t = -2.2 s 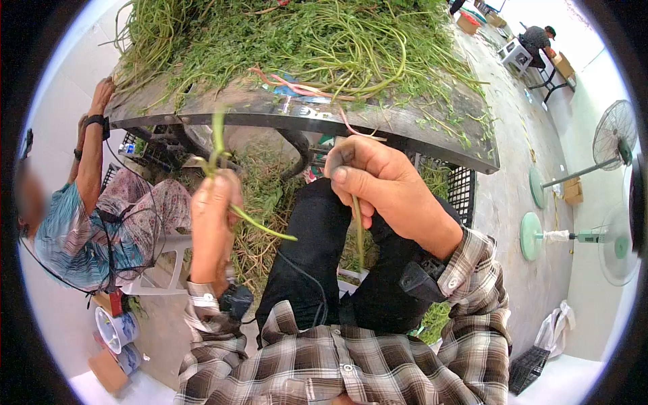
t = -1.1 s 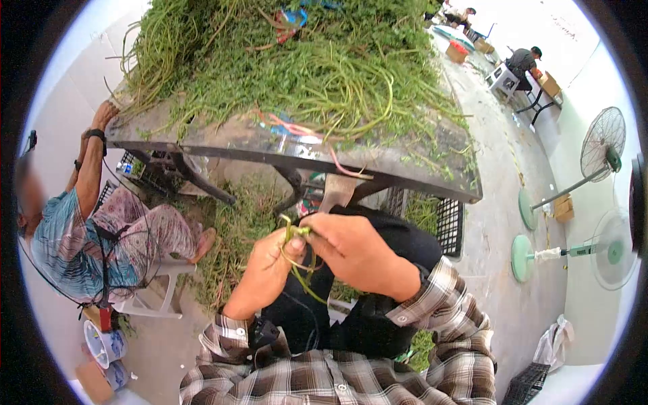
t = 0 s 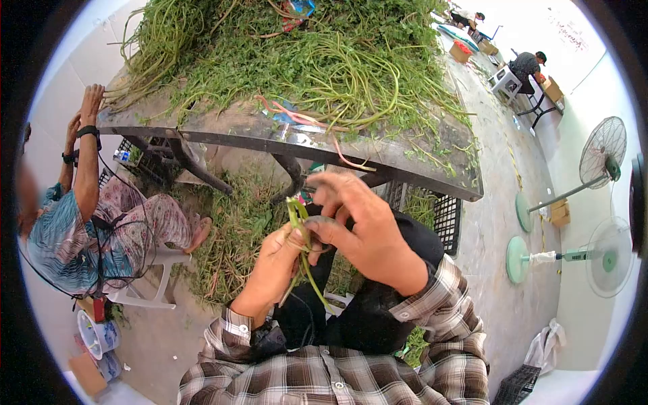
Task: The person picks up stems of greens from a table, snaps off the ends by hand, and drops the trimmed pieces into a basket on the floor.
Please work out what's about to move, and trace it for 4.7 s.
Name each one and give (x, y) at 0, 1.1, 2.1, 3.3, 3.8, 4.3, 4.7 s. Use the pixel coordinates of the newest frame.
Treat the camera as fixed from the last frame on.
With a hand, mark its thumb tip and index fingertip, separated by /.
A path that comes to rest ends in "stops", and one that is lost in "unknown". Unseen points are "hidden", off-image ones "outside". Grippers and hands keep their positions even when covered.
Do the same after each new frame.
bent green stem with pale root end: (302, 241) (505, 240) hidden hidden hidden hidden hidden
left hand: (306, 226)/(320, 240) (354, 256)/(351, 255) (352, 236)/(356, 239) (454, 191)/(459, 157) unknown
right hand: (316, 232)/(318, 183) (537, 211)/(505, 220) (435, 289)/(432, 290) (434, 230)/(435, 232) unknown

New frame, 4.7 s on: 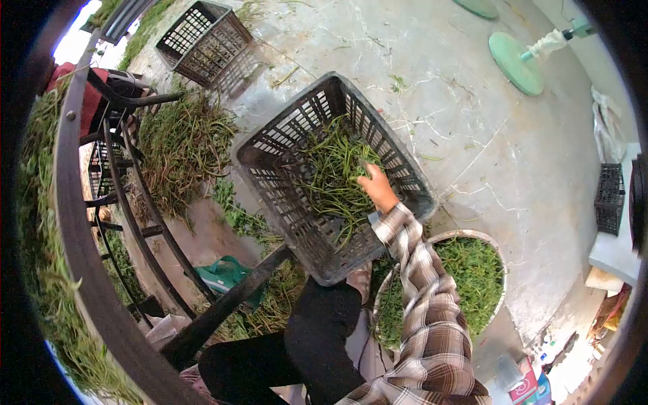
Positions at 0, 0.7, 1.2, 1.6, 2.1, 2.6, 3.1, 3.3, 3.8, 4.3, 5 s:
short thin leafy sprig: (360, 167) (438, 307) outside outside outside outside outside outside outside hidden hidden
left hand: outside/(144, 388) outside outside outside outside outside outside outside outside outside outside
right hand: (358, 177)/(361, 161) (470, 315)/(465, 290) outside/(480, 402) outside outside (494, 384)/(500, 374) outside outside outside outside outside

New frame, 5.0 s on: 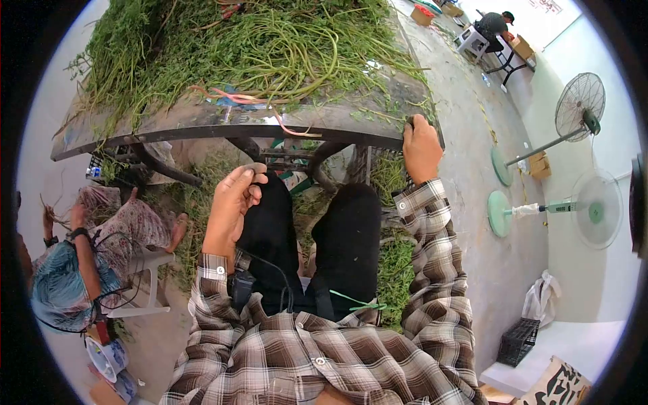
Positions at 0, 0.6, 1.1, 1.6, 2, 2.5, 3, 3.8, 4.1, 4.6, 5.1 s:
pink-rooted stem: (243, 98) (243, 98) (243, 98) (243, 98) (243, 98) (269, 113) (249, 47) (245, 36) (246, 39) (241, 51) (231, 54)
left hand: (249, 169)/(262, 167) (271, 161)/(287, 155) (364, 48)/(381, 53) (218, 38)/(234, 25) (206, 51)/(219, 38) (190, 61)/(203, 46) (194, 57)/(207, 44) (265, 55)/(264, 56) (272, 56)/(271, 56) (267, 63)/(265, 60) (259, 62)/(254, 61)
right hand: (408, 126)/(412, 124) (410, 127)/(412, 124) (411, 129)/(414, 125) (400, 122)/(401, 119) (342, 55)/(352, 60) (283, 128)/(290, 109) (310, 39)/(317, 36) (284, 52)/(291, 47) (285, 71)/(286, 63) (332, 36)/(329, 33) (348, 63)/(338, 56)

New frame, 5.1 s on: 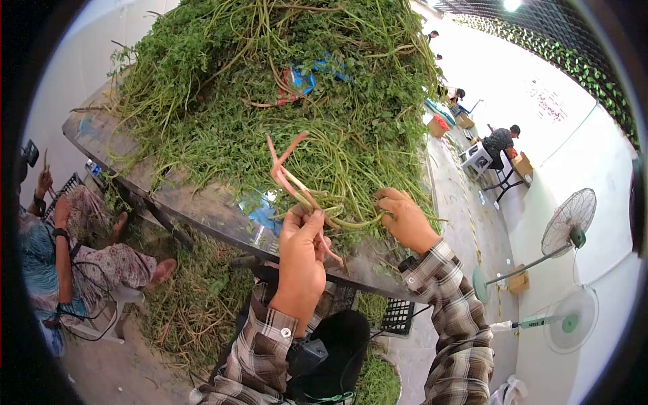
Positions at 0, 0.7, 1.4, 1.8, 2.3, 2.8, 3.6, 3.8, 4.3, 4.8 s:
pink-rooted stem: (290, 184) (271, 191) (268, 187) (270, 187) (276, 175) (273, 174) (257, 221) stops
long branched leafy stem: hidden hidden hidden hidden hidden hidden (478, 135) (524, 124) (388, 247) (370, 233)
left hand: (318, 211)/(313, 206) (300, 205)/(302, 205) (294, 202)/(295, 201) (296, 206)/(296, 206) (294, 204)/(287, 187) (301, 206)/(280, 180) (341, 222)/(342, 204) (350, 224)/(353, 210) (404, 257)/(409, 253) (398, 254)/(398, 269)
right hand: (387, 217)/(379, 205) (370, 251)/(366, 239) (362, 216)/(355, 206) (400, 268)/(399, 265) (412, 224)/(412, 226) (416, 191)/(416, 182) (505, 159)/(507, 162) (528, 164)/(520, 170) (401, 276)/(391, 274) (432, 282)/(439, 263)

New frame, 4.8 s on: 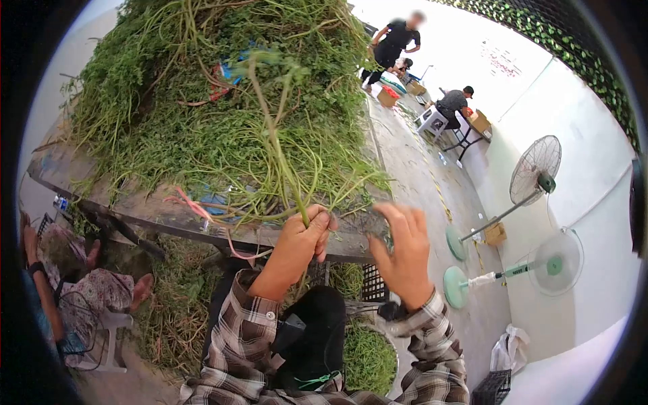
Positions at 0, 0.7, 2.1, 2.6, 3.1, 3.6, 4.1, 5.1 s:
long branched leafy stem: (298, 197) (305, 213) (336, 207) (356, 221) (364, 233) (329, 221) (355, 231) (376, 243)
left hand: (329, 213)/(334, 228) (336, 221)/(339, 235) (345, 238)/(344, 243) (349, 232)/(348, 242) (344, 249)/(343, 263) (325, 229)/(332, 241) (348, 242)/(354, 253) (356, 256)/(362, 259)
right hand: (371, 236)/(373, 215) (428, 180)/(416, 187) (362, 229)/(360, 212) (371, 204)/(363, 213) (443, 173)/(441, 178) (416, 300)/(412, 306) (398, 321)/(399, 317) (401, 224)/(389, 219)

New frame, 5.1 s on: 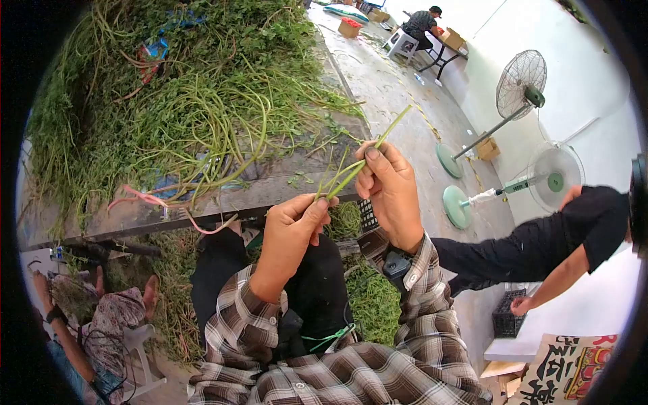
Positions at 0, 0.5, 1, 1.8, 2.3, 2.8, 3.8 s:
long branched leafy stem: (346, 179) (360, 192) (452, 213) hidden hidden hidden hidden
long curved leafy green stem: (263, 132) (263, 132) (263, 132) (263, 132) (264, 116) (250, 93) (317, 126)
left hand: (325, 201)/(335, 202) (338, 218)/(337, 216) (330, 206)/(331, 188) (265, 174)/(256, 148) (224, 165)/(216, 146) (244, 155)/(232, 139) (231, 142)/(229, 142)
right hand: (372, 150)/(357, 147) (347, 198)/(336, 196) (468, 209)/(460, 208) (381, 195)/(371, 195) (262, 107)/(254, 114) (245, 81)/(239, 94) (341, 81)/(327, 103)

